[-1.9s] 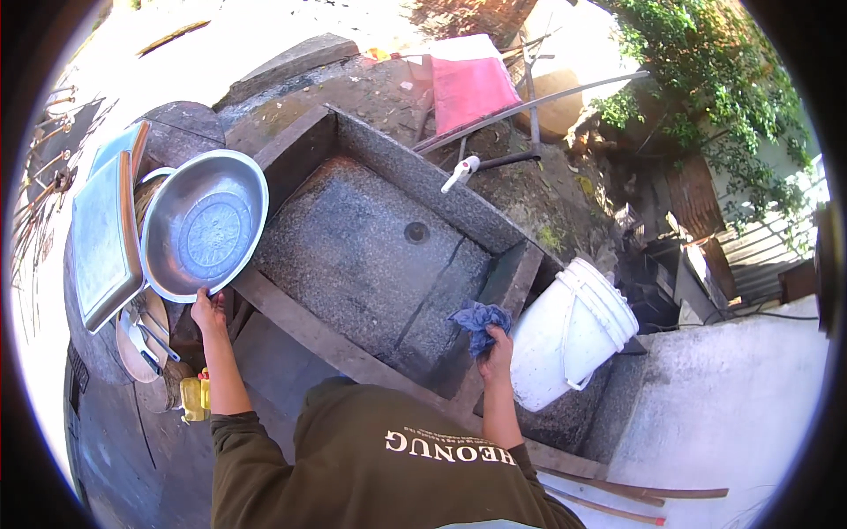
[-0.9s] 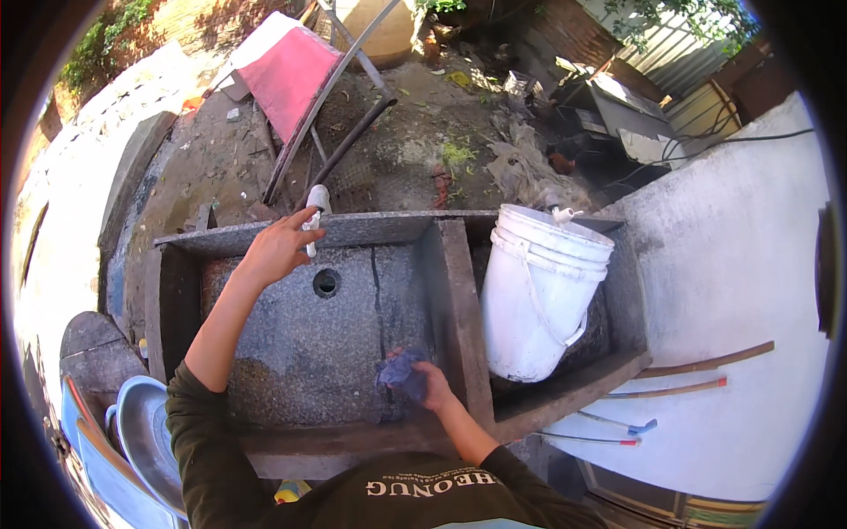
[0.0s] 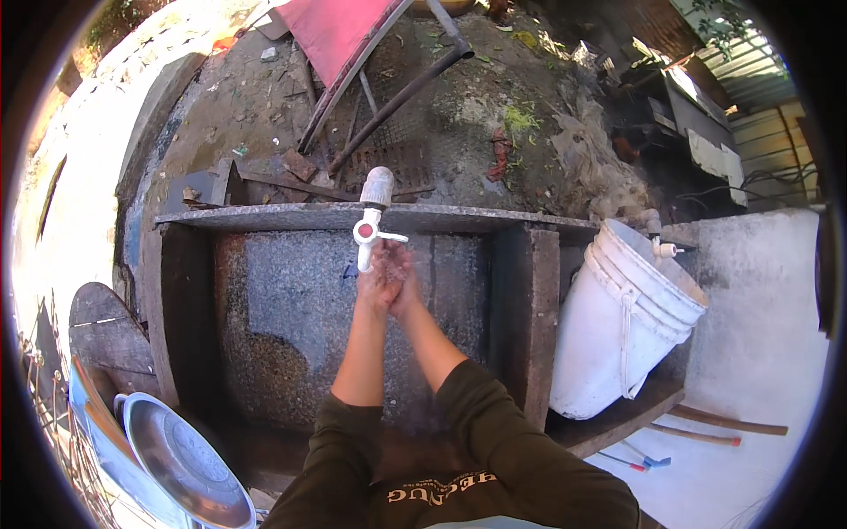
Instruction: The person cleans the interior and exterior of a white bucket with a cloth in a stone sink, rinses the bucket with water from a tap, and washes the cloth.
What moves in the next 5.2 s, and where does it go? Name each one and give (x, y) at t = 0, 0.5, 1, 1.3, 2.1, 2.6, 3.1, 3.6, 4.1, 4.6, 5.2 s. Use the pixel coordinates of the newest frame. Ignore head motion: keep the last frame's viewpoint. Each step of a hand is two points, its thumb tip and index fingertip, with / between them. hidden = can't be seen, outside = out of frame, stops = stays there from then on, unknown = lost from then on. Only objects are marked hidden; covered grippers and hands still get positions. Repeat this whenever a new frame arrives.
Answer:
blue cloth: (384, 268) (414, 255) (441, 244) (370, 284) (376, 287) (382, 288) (383, 264) (393, 269) (393, 256) (390, 244) (385, 271)
left hand: (366, 235)/(383, 241) (365, 250)/(352, 247) (415, 244)/(395, 244) (380, 239)/(361, 241) (366, 276)/(366, 269) (375, 264)/(372, 275) (367, 262)/(366, 253) (355, 260)/(357, 260) (361, 238)/(379, 234) (361, 240)/(365, 242) (366, 254)/(376, 251)
right hand: (400, 251)/(384, 242) (377, 239)/(361, 240) (401, 245)/(389, 244) (377, 252)/(364, 255) (404, 268)/(399, 269) (393, 271)/(375, 276) (394, 255)/(397, 248) (402, 260)/(394, 255) (400, 240)/(384, 242) (393, 228)/(378, 237) (400, 258)/(393, 261)

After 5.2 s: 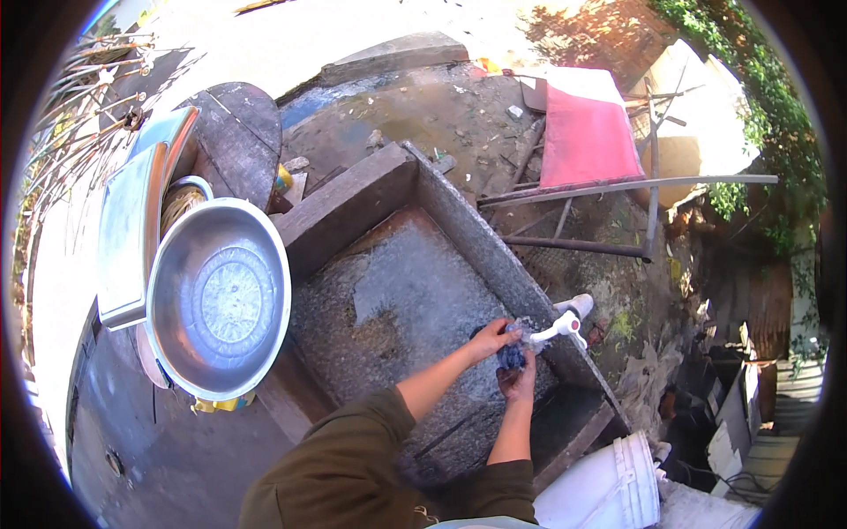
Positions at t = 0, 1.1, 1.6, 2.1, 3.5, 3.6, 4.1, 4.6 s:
blue cloth: (512, 350) hidden hidden (468, 431) (506, 331) (502, 328) (497, 335) (485, 357)
left hand: (521, 331)/(521, 334) (504, 401)/(501, 402) (481, 396)/(473, 395) (470, 439)/(476, 420) (509, 300)/(506, 305) (505, 306)/(507, 310) (497, 321)/(500, 324) (481, 346)/(497, 333)
right hand: (527, 352)/(517, 349) (469, 413)/(472, 403) (437, 420)/(448, 404) (485, 423)/(487, 419) (505, 328)/(508, 324) (508, 323)/(516, 323) (510, 339)/(517, 337) (481, 376)/(497, 357)

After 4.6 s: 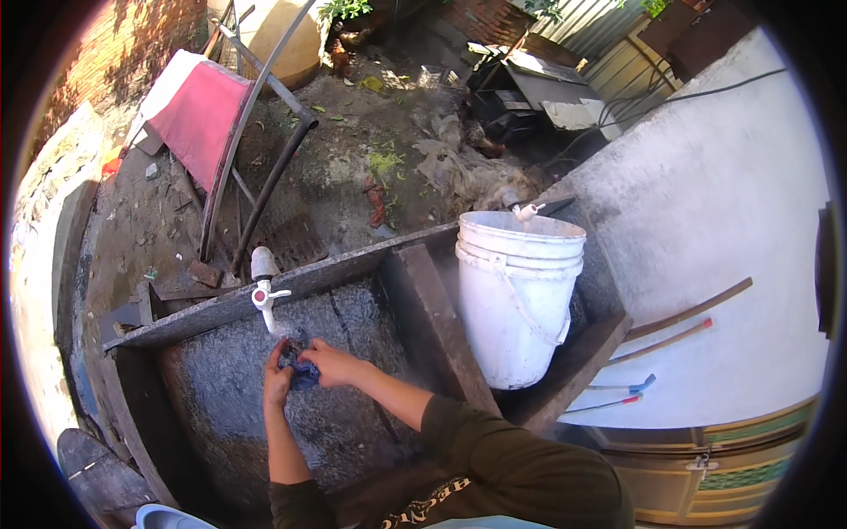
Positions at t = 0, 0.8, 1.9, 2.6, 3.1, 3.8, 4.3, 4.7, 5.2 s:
blue cloth: (299, 366) (352, 390) (333, 365) (336, 352) (338, 343) (288, 319) (307, 323) (334, 372) (366, 404)
white tap handle with red cap: (263, 296) (263, 296) (263, 296) (263, 296) (263, 296) (263, 296) (263, 296) (266, 292) (268, 329)
left hand: (288, 365)/(282, 343) (352, 405)/(337, 380) (320, 326)/(317, 338) (341, 298)/(338, 306) (307, 343)/(312, 348) (260, 312)/(266, 318) (292, 355)/(293, 348) (289, 280)/(264, 275) (301, 361)/(294, 351)
right hand: (316, 378)/(301, 355) (360, 404)/(337, 367) (330, 333)/(315, 341) (348, 289)/(346, 299) (342, 309)/(342, 319) (281, 321)/(278, 320) (305, 330)/(321, 314) (337, 378)/(338, 365) (393, 376)/(383, 378)

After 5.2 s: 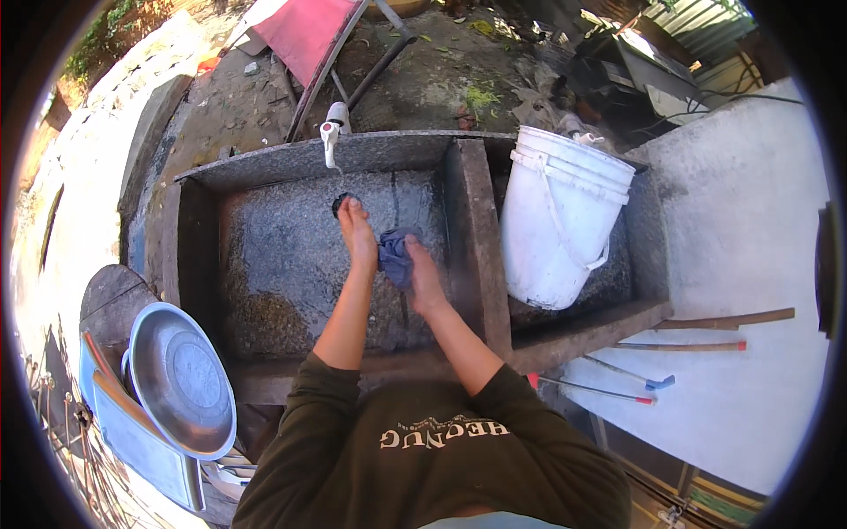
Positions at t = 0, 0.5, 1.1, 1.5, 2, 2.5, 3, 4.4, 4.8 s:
blue cloth: (394, 257) (395, 233) (382, 225) (385, 226) (381, 227) (434, 224) (385, 266) (387, 242) (406, 233)
left hand: (353, 196)/(351, 194) (378, 198)/(398, 206) (388, 212)/(408, 211) (391, 222)/(401, 219) (379, 231)/(398, 231) (349, 223)/(409, 209) (330, 219)/(376, 218) (397, 261)/(400, 224) (398, 273)/(398, 248)
right hand: (427, 237)/(419, 241) (384, 244)/(399, 223) (385, 234)/(397, 219) (383, 236)/(393, 219) (377, 238)/(388, 224) (434, 209)/(431, 199) (380, 260)/(387, 250) (374, 241)/(387, 237) (397, 228)/(412, 224)

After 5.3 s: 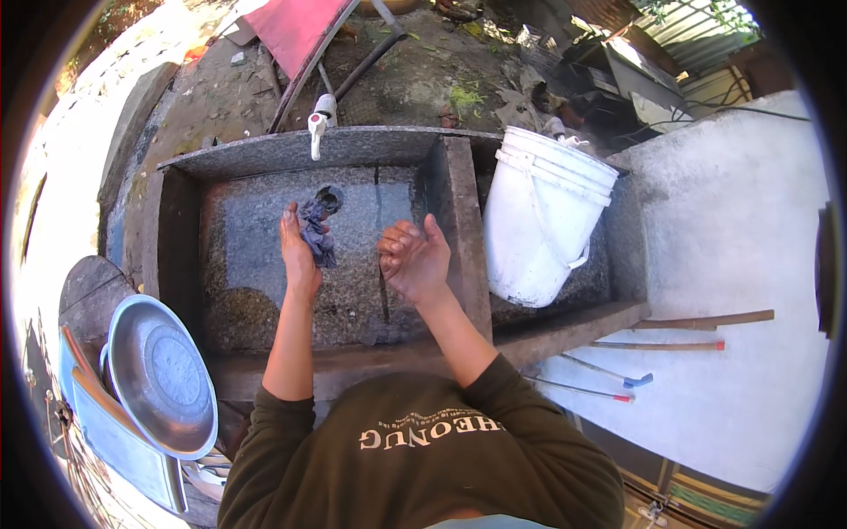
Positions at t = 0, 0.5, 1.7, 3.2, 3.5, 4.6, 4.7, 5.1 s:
blue cloth: (316, 229) (392, 216) (436, 213) (616, 165) (525, 191) (376, 235) (380, 234) (429, 240)
left hand: (295, 212)/(306, 202) (402, 219)/(389, 216) (428, 203)/(419, 207) (624, 149)/(617, 138) (527, 161)/(518, 140) (349, 209)/(360, 216) (356, 220)/(362, 213) (429, 229)/(423, 214)
right hand: (435, 216)/(413, 234) (410, 228)/(406, 247) (465, 210)/(464, 229) (584, 160)/(586, 149) (593, 172)/(595, 160) (619, 182)/(630, 164) (612, 200)/(622, 180) (441, 250)/(421, 234)

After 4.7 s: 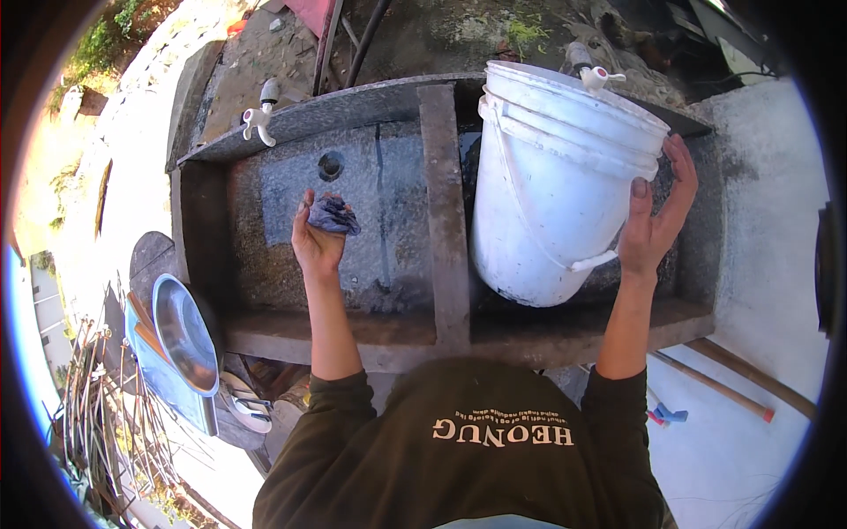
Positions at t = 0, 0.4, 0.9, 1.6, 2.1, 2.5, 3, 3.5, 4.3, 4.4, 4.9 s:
blue cloth: (332, 216) (354, 231) (317, 165) (347, 199) (364, 217) (376, 222) (374, 252) (296, 243) (375, 259) (363, 255) hidden
left hand: (301, 206)/(312, 196) (351, 219)/(349, 200) (330, 170)/(346, 158) (339, 140)/(346, 130) (346, 241)/(348, 203) (333, 230)/(348, 225) (345, 249)/(348, 234) (206, 208)/(223, 192) (305, 239)/(306, 201) (276, 222)/(281, 190) unknown
right hand: (629, 181)/(658, 145) (356, 246)/(353, 221) (289, 223)/(306, 227) (331, 185)/(333, 158) (383, 191)/(375, 186) (432, 189)/(424, 183) (387, 210)/(386, 199) (403, 282)/(405, 226) (431, 243)/(433, 203) (458, 234)/(471, 178) unknown

